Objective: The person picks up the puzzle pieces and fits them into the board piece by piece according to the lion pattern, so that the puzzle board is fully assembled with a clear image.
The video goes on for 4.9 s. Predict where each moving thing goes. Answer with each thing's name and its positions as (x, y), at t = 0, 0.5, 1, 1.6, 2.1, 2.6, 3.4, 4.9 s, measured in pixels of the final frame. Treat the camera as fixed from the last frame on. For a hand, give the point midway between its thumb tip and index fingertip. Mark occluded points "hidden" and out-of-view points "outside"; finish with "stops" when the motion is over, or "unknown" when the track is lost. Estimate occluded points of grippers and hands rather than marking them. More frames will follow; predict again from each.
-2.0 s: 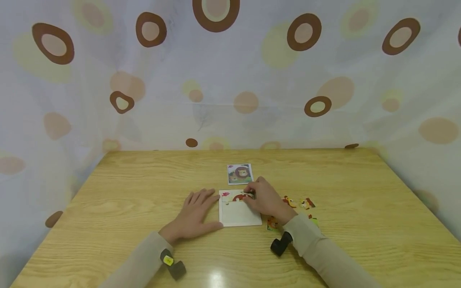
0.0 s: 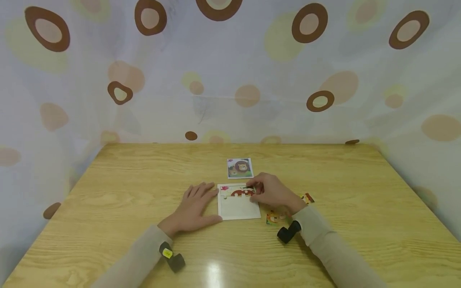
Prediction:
right hand: (252, 190) (251, 190) (250, 188) (250, 188) (250, 190) (249, 191) (248, 189) (273, 197)

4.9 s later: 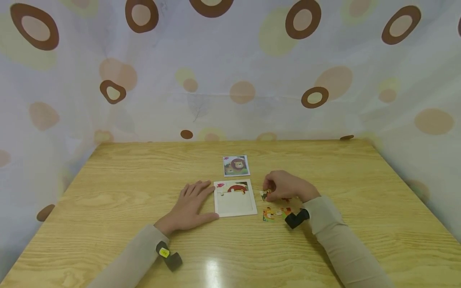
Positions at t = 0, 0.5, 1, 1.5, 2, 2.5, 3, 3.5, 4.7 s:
green and orange puzzle piece: (264, 195) (262, 189) (250, 187) (236, 194) (227, 197) (223, 198) stops
right hand: (270, 193) (267, 187) (257, 183) (243, 188) (236, 192) (230, 193) (228, 193) (225, 196) (224, 196)

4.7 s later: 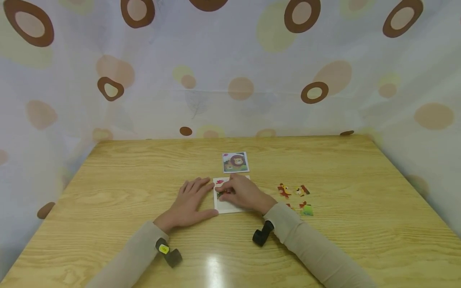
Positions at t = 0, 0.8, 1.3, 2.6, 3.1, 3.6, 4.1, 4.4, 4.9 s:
red-brown lion mane puzzle piece: (284, 190) (284, 190) hidden (285, 190) (283, 187) (272, 183) (258, 185) (248, 187) (238, 190)
right hand: (223, 192) (232, 188) (247, 184) (285, 189) (285, 186) (274, 178) (262, 178) (253, 180) (243, 183)

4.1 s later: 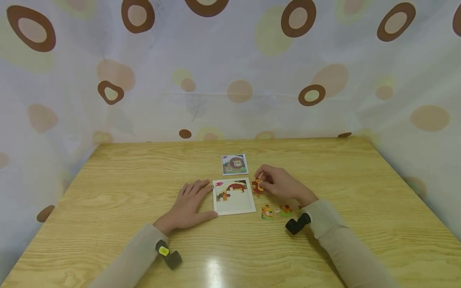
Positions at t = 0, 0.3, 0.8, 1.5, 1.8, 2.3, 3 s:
red-brown lion mane puzzle piece: (257, 186) (247, 189) (237, 192) (231, 194) stops
right hand: (261, 180) (252, 182) (242, 185) (235, 187) stops

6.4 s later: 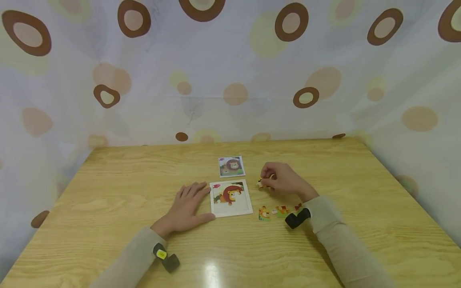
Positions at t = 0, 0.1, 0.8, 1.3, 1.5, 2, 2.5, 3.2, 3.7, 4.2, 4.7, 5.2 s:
yellow and brown lion face puzzle piece: (264, 183) (256, 185) (238, 194) stops
orange lion cub puzzle piece: (264, 214) (264, 214) (264, 214) (264, 214) (264, 214) (264, 214) (264, 214) (264, 214) (264, 214) (263, 213) (260, 205) (250, 191)
right hand: (265, 179) (260, 181) (245, 191) (244, 191) (244, 192) (243, 192) (241, 189) (255, 192) (266, 208) (268, 213) (262, 205) (253, 195)

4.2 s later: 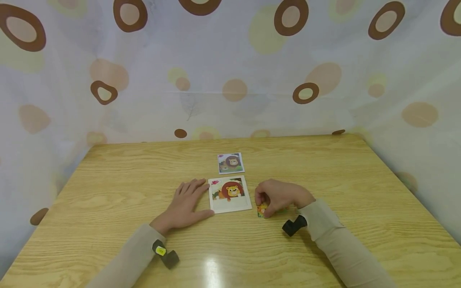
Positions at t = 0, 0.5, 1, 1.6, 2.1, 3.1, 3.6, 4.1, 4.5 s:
orange lion cub puzzle piece: (262, 210) (259, 201) (249, 188) (231, 193) (222, 200) (218, 199) (219, 203) stops
right hand: (267, 209) (261, 201) (252, 191) (236, 193) (227, 195) (221, 196) (222, 201) (228, 197) (252, 191)

